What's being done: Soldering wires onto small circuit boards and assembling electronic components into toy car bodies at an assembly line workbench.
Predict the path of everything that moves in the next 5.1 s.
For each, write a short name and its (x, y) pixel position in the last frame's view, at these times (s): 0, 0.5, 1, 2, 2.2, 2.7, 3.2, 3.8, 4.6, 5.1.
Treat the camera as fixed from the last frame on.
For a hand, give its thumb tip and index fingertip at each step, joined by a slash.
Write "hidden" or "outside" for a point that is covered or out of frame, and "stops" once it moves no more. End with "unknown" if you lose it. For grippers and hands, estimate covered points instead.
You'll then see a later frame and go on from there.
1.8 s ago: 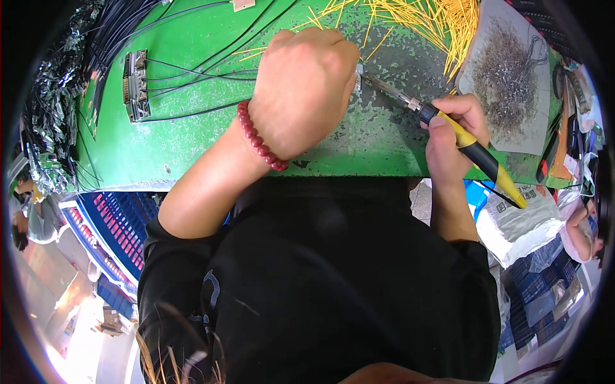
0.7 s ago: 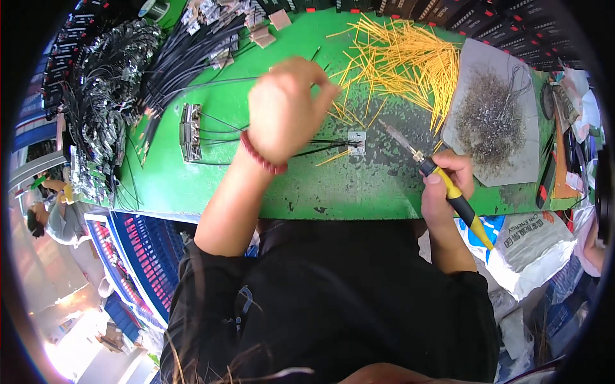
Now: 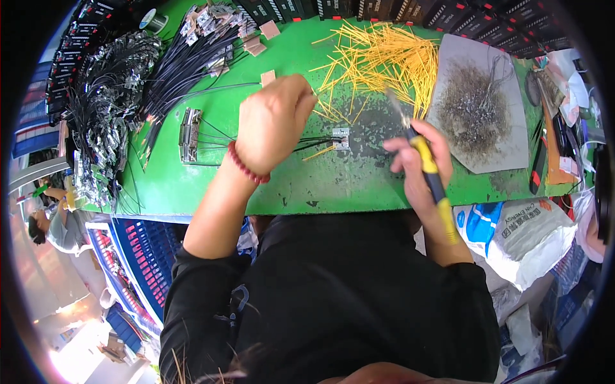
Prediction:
yellow and black soldering iron: (426, 161) (376, 124) (391, 155) (395, 164) (393, 163) (366, 156) (388, 166) (524, 173) (499, 181) (423, 187)
pair of thin black wires: (233, 140) (244, 151) (246, 154) (249, 156) (250, 156) (247, 157) (259, 149) (253, 148) (252, 148) (257, 153)
left hand: (308, 99)/(301, 96) (332, 149)/(327, 141) (329, 145)/(325, 141) (331, 144)/(325, 141) (332, 147)/(328, 146) (329, 152)/(323, 149) (336, 149)/(332, 147) (324, 156)/(324, 152) (330, 153)/(328, 148) (331, 151)/(328, 147)
right hand: (401, 148)/(407, 125) (334, 113)/(329, 87) (350, 139)/(358, 114) (356, 141)/(361, 121) (353, 140)/(357, 121) (351, 147)/(331, 138) (362, 156)/(363, 127) (512, 144)/(513, 140) (491, 164)/(488, 156) (396, 175)/(402, 165)

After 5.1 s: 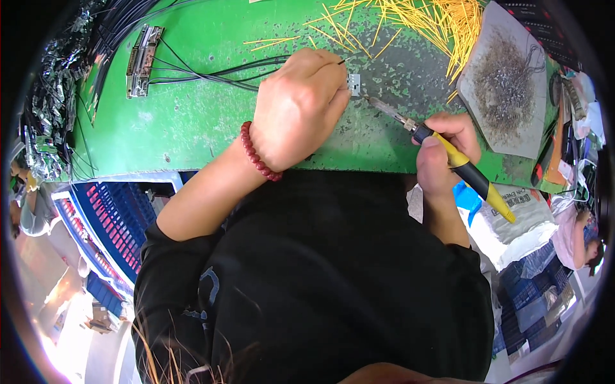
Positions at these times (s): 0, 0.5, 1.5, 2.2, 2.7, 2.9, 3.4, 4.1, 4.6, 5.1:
yellow and black soldering iron: (454, 159) (452, 160) (450, 154) (457, 159) (401, 64) (415, 77) (419, 117) (411, 101) (451, 134) (458, 152)
right hand: (425, 137)/(430, 125) (419, 137)/(427, 123) (415, 130)/(424, 118) (425, 131)/(435, 114) (365, 57)/(361, 21) (379, 69)/(371, 37) (377, 91)/(387, 65) (368, 86)/(373, 55) (434, 114)/(422, 67) (429, 131)/(436, 114)

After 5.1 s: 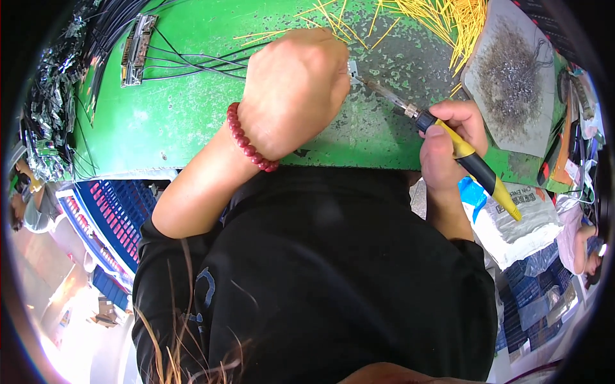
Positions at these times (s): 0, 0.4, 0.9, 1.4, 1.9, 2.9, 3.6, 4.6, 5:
yellow and black soldering iron: (459, 150) (453, 145) (460, 150) (459, 153) (458, 141) (444, 126) (433, 124) (419, 129) (562, 263)
pair of thin black wires: (224, 71) (224, 72) (227, 73) (224, 74) (223, 69) (214, 69) (209, 79) (209, 79) hidden
right hand: (428, 127)/(436, 109) (417, 124)/(429, 108) (427, 128)/(436, 112) (427, 130)/(436, 112) (425, 122)/(434, 105) (411, 108)/(433, 78) (406, 73)/(410, 56) (396, 94)/(402, 72) (584, 238)/(589, 233)

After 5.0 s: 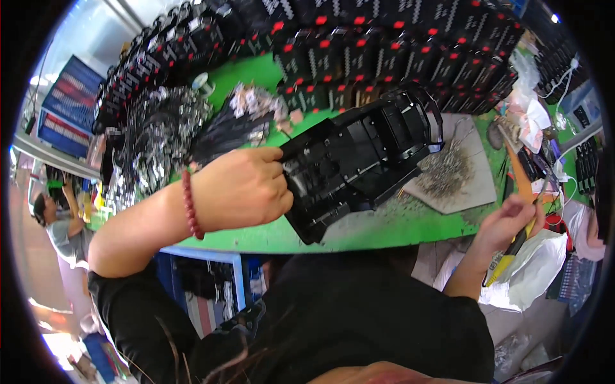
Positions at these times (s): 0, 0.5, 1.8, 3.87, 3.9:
yellow and black soldering iron: (522, 233) (372, 175) (371, 193) (377, 200) (377, 199)
black toy car body: (357, 161) (331, 192) (299, 173) stops
left hand: (270, 201)/(265, 195) (268, 208)/(271, 186) (337, 197)/(333, 193) stops
right hand: (522, 200)/(528, 194) (359, 171)/(354, 160) (346, 187)/(351, 171) (353, 197)/(363, 176) (353, 197)/(362, 176)

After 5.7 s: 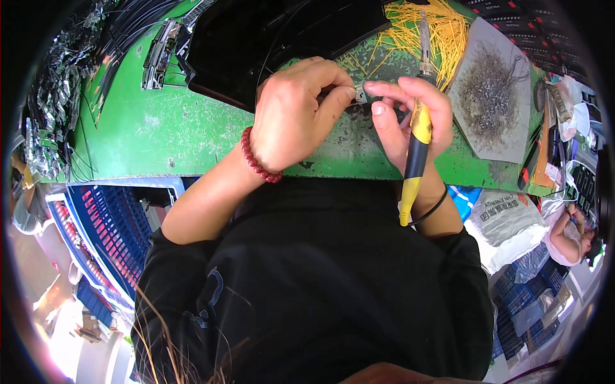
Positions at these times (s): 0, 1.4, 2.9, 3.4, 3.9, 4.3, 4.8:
yellow and black soldering iron: (420, 132) (414, 112) (407, 125) (522, 183) (523, 173) (522, 171) (526, 169)
right hand: (372, 104)/(398, 78) (367, 92)/(386, 66) (386, 103)/(395, 74) (521, 158)/(523, 155) (519, 145)/(520, 143) stops

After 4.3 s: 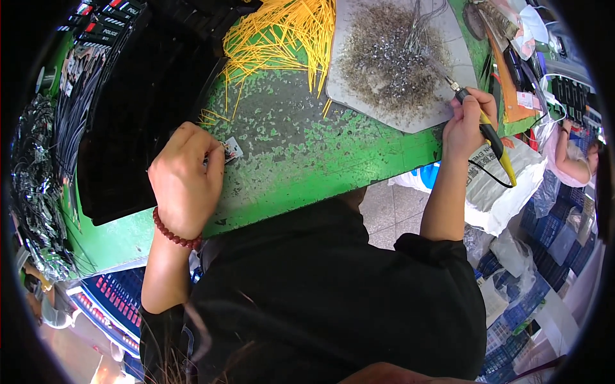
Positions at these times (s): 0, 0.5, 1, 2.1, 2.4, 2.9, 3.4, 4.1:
yellow and black soldering iron: (481, 121) (487, 115) (357, 158) (334, 157) (333, 157) (338, 156) (335, 153) (335, 164)
left hand: (212, 146)/(211, 149) (218, 144)/(214, 147) stops
right hand: (466, 94)/(467, 89) (470, 89)/(471, 87) (323, 147)/(330, 128) (295, 154)/(305, 134) (291, 157)/(300, 134) (297, 152)/(305, 135) (295, 150)/(301, 133) (291, 158)/(303, 139)

